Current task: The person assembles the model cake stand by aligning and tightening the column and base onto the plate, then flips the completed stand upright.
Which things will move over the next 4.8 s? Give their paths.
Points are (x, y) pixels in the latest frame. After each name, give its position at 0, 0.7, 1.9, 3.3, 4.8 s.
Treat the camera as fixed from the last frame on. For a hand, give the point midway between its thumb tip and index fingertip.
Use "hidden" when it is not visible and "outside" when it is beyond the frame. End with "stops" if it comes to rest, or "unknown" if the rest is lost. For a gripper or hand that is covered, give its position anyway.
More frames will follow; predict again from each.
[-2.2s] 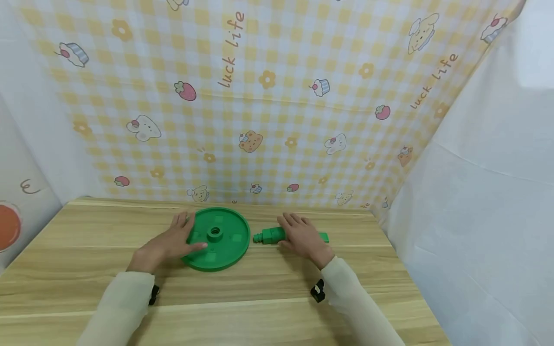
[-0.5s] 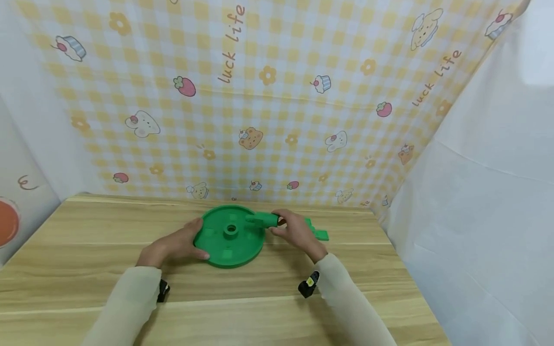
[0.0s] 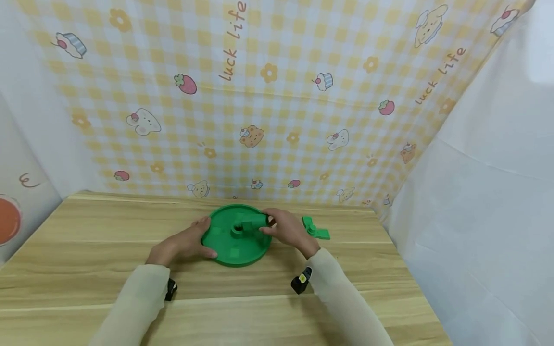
green threaded column: (255, 223) (244, 218) (239, 220) stops
right hand: (256, 221) (244, 208) (235, 213) stops

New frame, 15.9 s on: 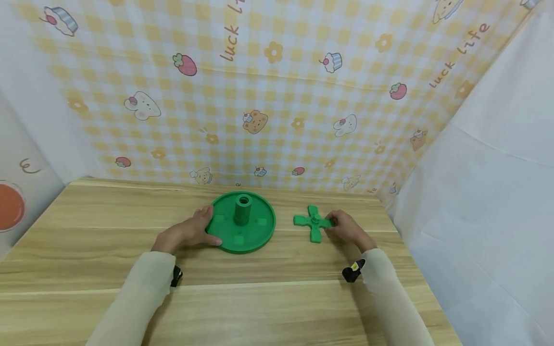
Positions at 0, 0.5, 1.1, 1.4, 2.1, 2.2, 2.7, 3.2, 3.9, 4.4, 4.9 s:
green cross-shaped base: (314, 222) (309, 212) (294, 203) (286, 198) (265, 192) (260, 190) (244, 190) (236, 194) (242, 196) stops
right hand: (323, 226) (317, 213) (298, 201) (287, 193) (261, 183) (257, 182) (236, 188) (223, 197) (253, 191) (254, 195) (251, 197)

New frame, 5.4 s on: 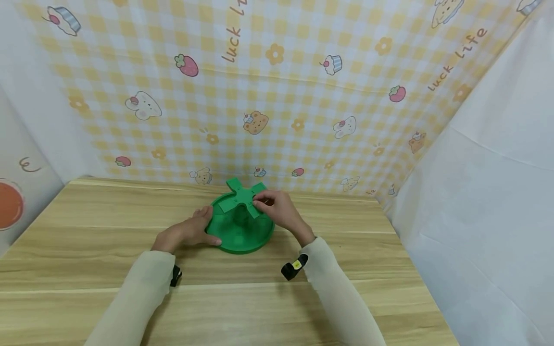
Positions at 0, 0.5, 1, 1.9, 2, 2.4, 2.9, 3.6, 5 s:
right hand: (249, 203) (258, 191) (258, 190) (252, 200) (251, 201) (247, 205) (245, 207) (254, 195) (245, 206)

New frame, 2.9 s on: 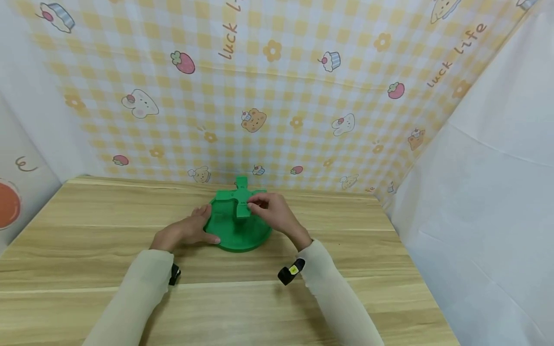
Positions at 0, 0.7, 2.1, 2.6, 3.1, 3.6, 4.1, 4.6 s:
right hand: (243, 205) (252, 194) (243, 204) (254, 196) (247, 205) (245, 204) (254, 197) (246, 205)

